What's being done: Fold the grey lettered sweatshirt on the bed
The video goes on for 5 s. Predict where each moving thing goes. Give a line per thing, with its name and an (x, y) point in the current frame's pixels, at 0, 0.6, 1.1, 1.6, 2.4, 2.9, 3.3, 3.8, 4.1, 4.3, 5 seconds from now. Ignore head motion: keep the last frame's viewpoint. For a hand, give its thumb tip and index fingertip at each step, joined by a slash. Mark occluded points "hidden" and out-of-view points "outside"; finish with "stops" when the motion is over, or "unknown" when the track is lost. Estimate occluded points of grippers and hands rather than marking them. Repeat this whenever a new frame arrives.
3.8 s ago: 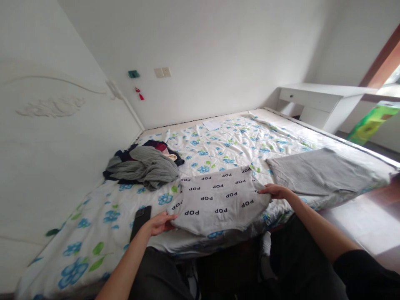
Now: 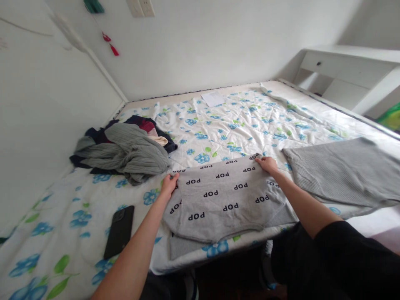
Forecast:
left hand: (183, 172)/(179, 173) (198, 182)/(193, 171) (196, 181)/(192, 171) (196, 181)/(191, 171) (201, 186)/(203, 176) (213, 218)/(220, 205) (230, 259)/(236, 242) (181, 247)/(167, 248) (187, 251)/(179, 237) (178, 245)/(170, 234) (174, 206)/(169, 203)
right hand: (256, 158)/(259, 161) (224, 167)/(226, 156) (219, 175)/(218, 165) (255, 153)/(258, 151) (247, 165)/(250, 154) (238, 206)/(233, 193) (256, 254)/(237, 240) (282, 191)/(285, 190) unknown

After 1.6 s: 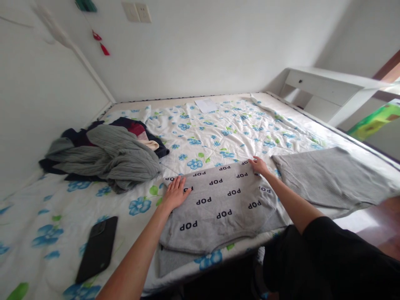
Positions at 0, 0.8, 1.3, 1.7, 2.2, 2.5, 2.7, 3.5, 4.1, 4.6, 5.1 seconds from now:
grey POP lettered sweatshirt: (214, 208) (217, 206) (217, 204) (220, 213) (221, 214) (220, 213) (221, 213) (219, 207) stops
left hand: (189, 189)/(184, 178) (194, 194)/(196, 183) (206, 228)/(214, 214) (225, 271)/(231, 253) (173, 262)/(156, 265) (179, 267)/(170, 251) (169, 260)/(160, 248) (164, 217)/(159, 213) (167, 221)/(159, 211) (166, 227)/(162, 210) (230, 236)/(227, 213)
right hand: (247, 161)/(250, 158) (240, 171)/(243, 161) (232, 214)/(227, 200) (251, 265)/(232, 250) (274, 198)/(277, 196) unknown

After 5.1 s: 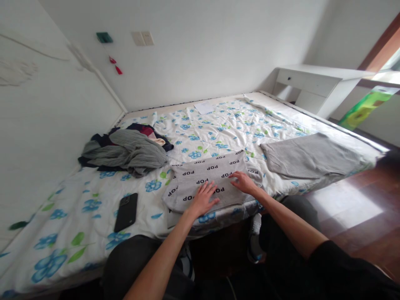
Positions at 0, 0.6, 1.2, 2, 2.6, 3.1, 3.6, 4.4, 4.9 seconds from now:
left hand: (219, 201)/(218, 188) (196, 179)/(197, 172) (189, 186)/(186, 174) (187, 185)/(185, 175) (186, 184)/(184, 174) (187, 185)/(184, 174) (188, 187)/(185, 176) (187, 183)/(185, 178) (187, 184)/(186, 178)
right hand: (233, 182)/(229, 178) (229, 185)/(225, 182) (200, 175)/(197, 165) (233, 162)/(232, 157) (236, 153)/(237, 151) (237, 153)/(235, 153) (201, 164)/(204, 162) (171, 169)/(174, 168) (170, 170)/(175, 170)

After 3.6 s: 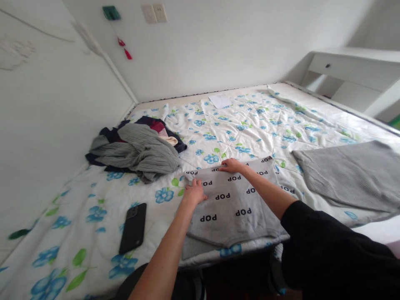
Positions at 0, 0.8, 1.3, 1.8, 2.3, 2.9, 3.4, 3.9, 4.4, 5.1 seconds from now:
left hand: (205, 198)/(201, 183) (204, 194)/(201, 186) (204, 195)/(202, 187) (203, 195)/(202, 187) (203, 197)/(201, 186) (204, 196)/(201, 185) (195, 201)/(189, 191) (188, 217)/(181, 221) (192, 220)/(189, 215) (210, 239)/(212, 237)
right hand: (220, 169)/(222, 167) (185, 173)/(188, 172) (184, 174)/(189, 173) (224, 170)/(229, 169) (266, 161)/(270, 160) (272, 171)/(277, 174) unknown

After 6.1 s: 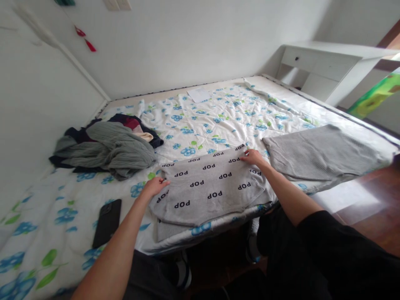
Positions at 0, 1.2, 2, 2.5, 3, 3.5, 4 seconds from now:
left hand: (170, 181)/(165, 185) (195, 195)/(196, 179) (188, 209)/(182, 187) (188, 209)/(184, 185) (188, 210)/(184, 185) (189, 211)/(185, 185) (189, 204)/(188, 184)
right hand: (241, 158)/(245, 155) (222, 173)/(222, 160) (254, 166)/(255, 165) (234, 163)/(234, 151) (234, 155)/(242, 147) (229, 161)/(232, 153) (203, 228)/(194, 211)

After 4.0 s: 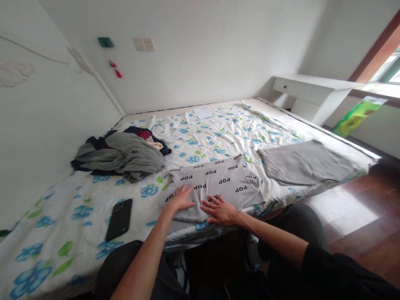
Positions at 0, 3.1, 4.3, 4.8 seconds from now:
grey POP lettered sweatshirt: (212, 187) (303, 162) stops
grey cable-knit sweater: (126, 156) (126, 156) (126, 155) (124, 144)
left hand: (193, 204)/(193, 187) (262, 187)/(256, 185) (149, 181)/(153, 175) (114, 88)/(106, 84)
right hand: (206, 223)/(199, 208) (353, 166)/(350, 169) (217, 202)/(214, 202) (219, 200)/(214, 201)

